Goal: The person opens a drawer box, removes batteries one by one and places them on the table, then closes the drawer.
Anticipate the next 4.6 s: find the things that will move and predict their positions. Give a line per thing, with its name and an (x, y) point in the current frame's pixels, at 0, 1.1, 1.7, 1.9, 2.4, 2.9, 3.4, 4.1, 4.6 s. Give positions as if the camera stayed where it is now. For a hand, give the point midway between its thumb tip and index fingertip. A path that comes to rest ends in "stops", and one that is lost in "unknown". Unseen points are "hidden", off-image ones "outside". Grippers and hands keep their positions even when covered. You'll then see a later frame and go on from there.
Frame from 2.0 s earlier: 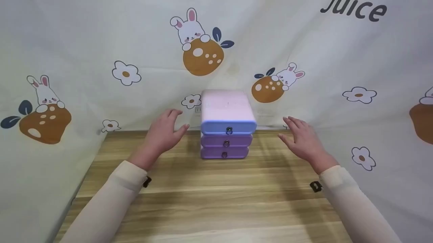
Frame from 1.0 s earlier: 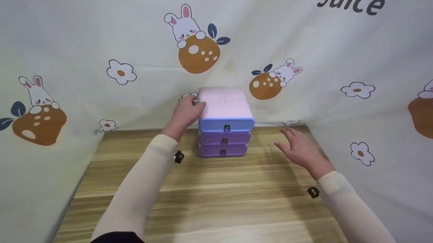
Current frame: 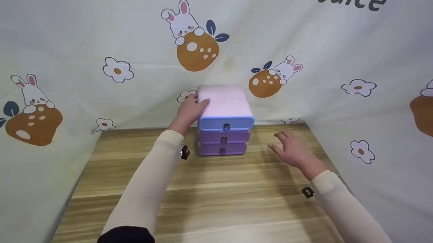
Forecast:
right hand: (270, 142) (235, 141) (223, 141) stops

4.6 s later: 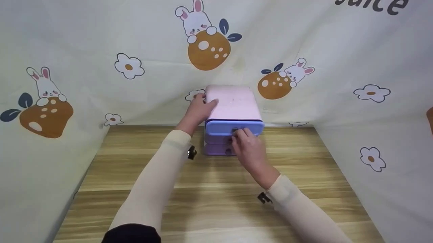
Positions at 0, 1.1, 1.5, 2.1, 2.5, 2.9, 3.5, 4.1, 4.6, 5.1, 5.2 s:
blue plastic drawer: (234, 127) (235, 130) (235, 131) (235, 132) (236, 133) (236, 135) (237, 135) (237, 137) stops
right hand: (231, 138) (232, 145) (233, 146) (232, 148) (233, 150) (234, 152) (235, 154) (235, 157) (236, 159) stops

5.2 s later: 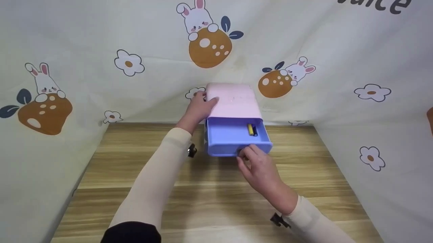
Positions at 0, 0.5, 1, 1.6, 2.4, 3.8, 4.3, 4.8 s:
right hand: (237, 161) (237, 162) (237, 165) (235, 167) (239, 169) (241, 139) (244, 137) (245, 136)

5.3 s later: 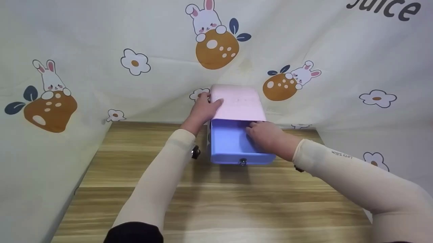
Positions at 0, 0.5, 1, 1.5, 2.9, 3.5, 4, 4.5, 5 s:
yellow battery: hidden hidden hidden (260, 132) (277, 116) (278, 114) (278, 115) (276, 115) (275, 119)
right hand: (250, 138) (248, 138) (249, 140) (255, 135) (273, 119) (273, 118) (274, 118) (272, 118) (271, 121)

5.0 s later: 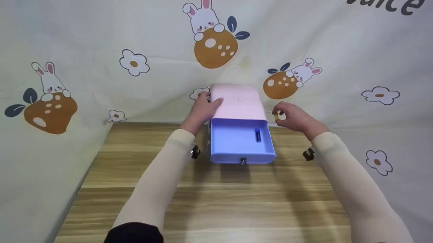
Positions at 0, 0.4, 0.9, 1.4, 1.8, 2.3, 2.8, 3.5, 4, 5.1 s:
yellow battery: (276, 117) (275, 119) (271, 124) (270, 125) hidden hidden hidden hidden hidden hidden
right hand: (272, 120) (271, 122) (268, 126) (264, 129) (263, 132) (263, 133) (263, 135) (263, 139) (261, 140) (262, 134)

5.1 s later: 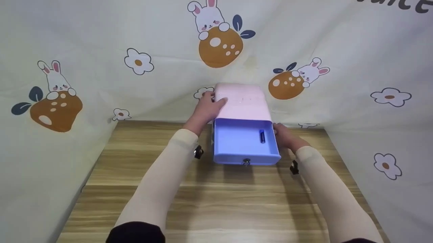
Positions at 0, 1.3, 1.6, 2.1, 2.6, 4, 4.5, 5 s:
dark blue battery: (262, 136) (262, 136) (262, 136) hidden hidden (245, 134) stops
right hand: (266, 135) (263, 124) (256, 130) (252, 136) (251, 139) (244, 142) stops

